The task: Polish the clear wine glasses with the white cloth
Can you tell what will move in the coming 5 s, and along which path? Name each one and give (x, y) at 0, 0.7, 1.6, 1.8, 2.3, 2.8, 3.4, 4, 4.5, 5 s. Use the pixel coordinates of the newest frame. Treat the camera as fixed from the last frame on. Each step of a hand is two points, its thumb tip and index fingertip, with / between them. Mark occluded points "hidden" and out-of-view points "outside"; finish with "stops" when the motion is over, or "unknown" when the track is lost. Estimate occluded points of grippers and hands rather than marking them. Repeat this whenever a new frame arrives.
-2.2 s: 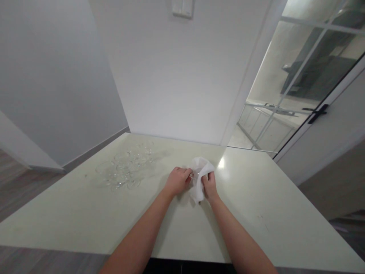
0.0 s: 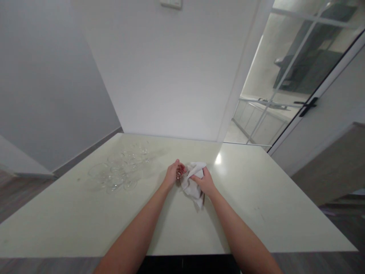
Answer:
white cloth: (193, 185) (195, 183) (195, 193) (194, 194) (194, 192) (194, 195) (194, 195) (195, 197) (193, 183) (196, 187)
clear wine glass: (185, 173) (188, 173) (193, 179) (193, 177) (193, 176) (192, 177) (193, 177) (192, 177) (199, 167) (204, 163)
left hand: (179, 160)/(185, 169) (181, 163)/(184, 171) (179, 165)/(183, 172) (179, 164)/(183, 172) (181, 164)/(185, 170) (182, 164)/(185, 171) (183, 164)/(184, 172) (181, 163)/(181, 172) (185, 164)/(186, 171) (188, 169)/(187, 177)
right hand: (191, 176)/(195, 167) (194, 175)/(192, 172) (192, 180)/(192, 180) (194, 177)/(193, 174) (197, 175)/(193, 172) (192, 178)/(189, 174) (194, 176)/(191, 171) (194, 177)/(192, 174) (195, 173)/(194, 168) (198, 170)/(197, 170)

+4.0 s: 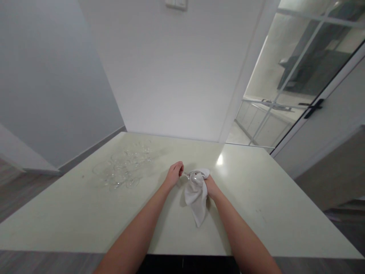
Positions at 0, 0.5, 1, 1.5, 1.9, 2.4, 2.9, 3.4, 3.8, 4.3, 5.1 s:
white cloth: (196, 197) (195, 183) (197, 186) (193, 199) (196, 207) (194, 202) (192, 199) (193, 198) (195, 181) (190, 189) (184, 206)
clear wine glass: (193, 177) (200, 167) (206, 163) (191, 169) (188, 171) (191, 169) (190, 167) (188, 167) (175, 162) (188, 167) (201, 165)
left hand: (183, 162)/(183, 171) (187, 164)/(188, 171) (190, 169)/(189, 177) (189, 171)/(195, 168) (187, 169)/(192, 167) (191, 170)/(194, 166) (188, 166)/(191, 163) (191, 168)/(192, 162) (170, 156)/(174, 155) (194, 173)/(189, 157) (207, 170)/(201, 157)
right hand: (196, 177)/(193, 174) (197, 173)/(196, 168) (200, 170)/(199, 170) (189, 184)/(186, 177) (188, 187)/(185, 182) (189, 182)/(187, 178) (189, 180)/(188, 176) (188, 181)/(187, 176) (207, 166)/(203, 164) (199, 172)/(196, 169) (184, 202)/(181, 197)

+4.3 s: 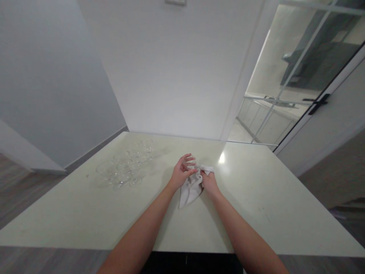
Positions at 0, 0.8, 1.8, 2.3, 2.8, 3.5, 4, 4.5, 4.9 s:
white cloth: (192, 187) (186, 204) (195, 205) (185, 197) (185, 197) (202, 182) (200, 179) (191, 183) (196, 186)
clear wine glass: (190, 165) (203, 163) (225, 159) stops
clear wine glass: hidden (130, 175) (130, 175) (130, 175) (126, 175) (142, 171) (191, 177) (188, 176) (189, 180)
left hand: (196, 171)/(190, 155) (209, 168)/(202, 155) (233, 159)/(219, 144) (137, 172)/(110, 170) (138, 173)/(112, 170) (154, 172)/(135, 165) (196, 180)/(198, 170) (183, 168)/(184, 172) (187, 175)/(187, 174)
right hand: (200, 170)/(198, 167) (186, 200)/(183, 195) (185, 194)/(181, 191) (185, 190)/(183, 190) (185, 190)/(184, 188) (200, 170)/(195, 169) (208, 166)/(206, 164) (195, 176)/(200, 168) (201, 167)/(199, 171)

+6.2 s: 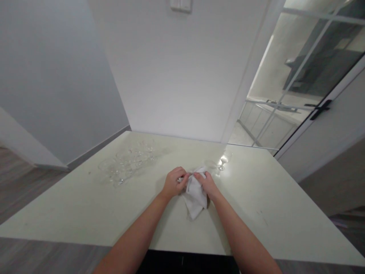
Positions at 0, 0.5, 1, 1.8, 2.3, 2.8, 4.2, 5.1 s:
white cloth: (195, 196) (195, 195) (194, 195) (196, 200) (191, 190) (194, 197) hidden (195, 181)
clear wine glass: (186, 180) (185, 177) (187, 175) (184, 181) (188, 174) (194, 182) (191, 182) (192, 172)
left hand: (189, 176)/(187, 181) (188, 175)/(187, 173) (184, 169)/(183, 173) (188, 180)/(186, 179) (171, 160)/(178, 171) (180, 174)/(181, 180) (176, 164)/(179, 174) (179, 163)/(182, 171)
right hand: (194, 174)/(195, 174) (196, 171)/(196, 172) (190, 180)/(194, 171) (195, 173)/(195, 174) (204, 171)/(197, 171) (196, 182)/(194, 177) unknown

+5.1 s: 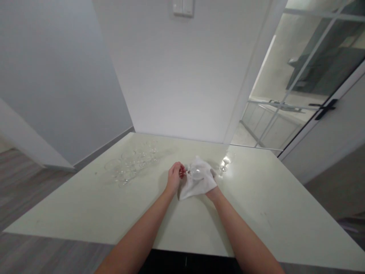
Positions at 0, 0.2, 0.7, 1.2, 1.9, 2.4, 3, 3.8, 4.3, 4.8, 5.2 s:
white cloth: (197, 181) (200, 180) (191, 193) (188, 195) (190, 191) (196, 180) (195, 186) (183, 217) (184, 223) (187, 228) (189, 226)
clear wine glass: (194, 173) (211, 167) (193, 177) (189, 171) (186, 168) (179, 165) (183, 169) (192, 171) (204, 178) (227, 170) (229, 169)
left hand: (181, 164)/(184, 171) (194, 172)/(194, 177) (192, 175)/(193, 171) (189, 170)/(191, 167) (188, 167)/(189, 163) (174, 161)/(175, 157) (193, 174)/(182, 158) (198, 180)/(194, 168) (201, 189)/(202, 184) (218, 192)/(224, 182) (222, 193)/(227, 178)
right hand: (200, 174)/(195, 171) (200, 174)/(201, 171) (189, 189)/(187, 184) (189, 187)/(187, 183) (190, 182)/(188, 179) (201, 170)/(200, 168) (198, 176)/(197, 173) (185, 215)/(180, 211) (185, 222)/(181, 216) (187, 223)/(182, 219) (188, 221)/(184, 216)

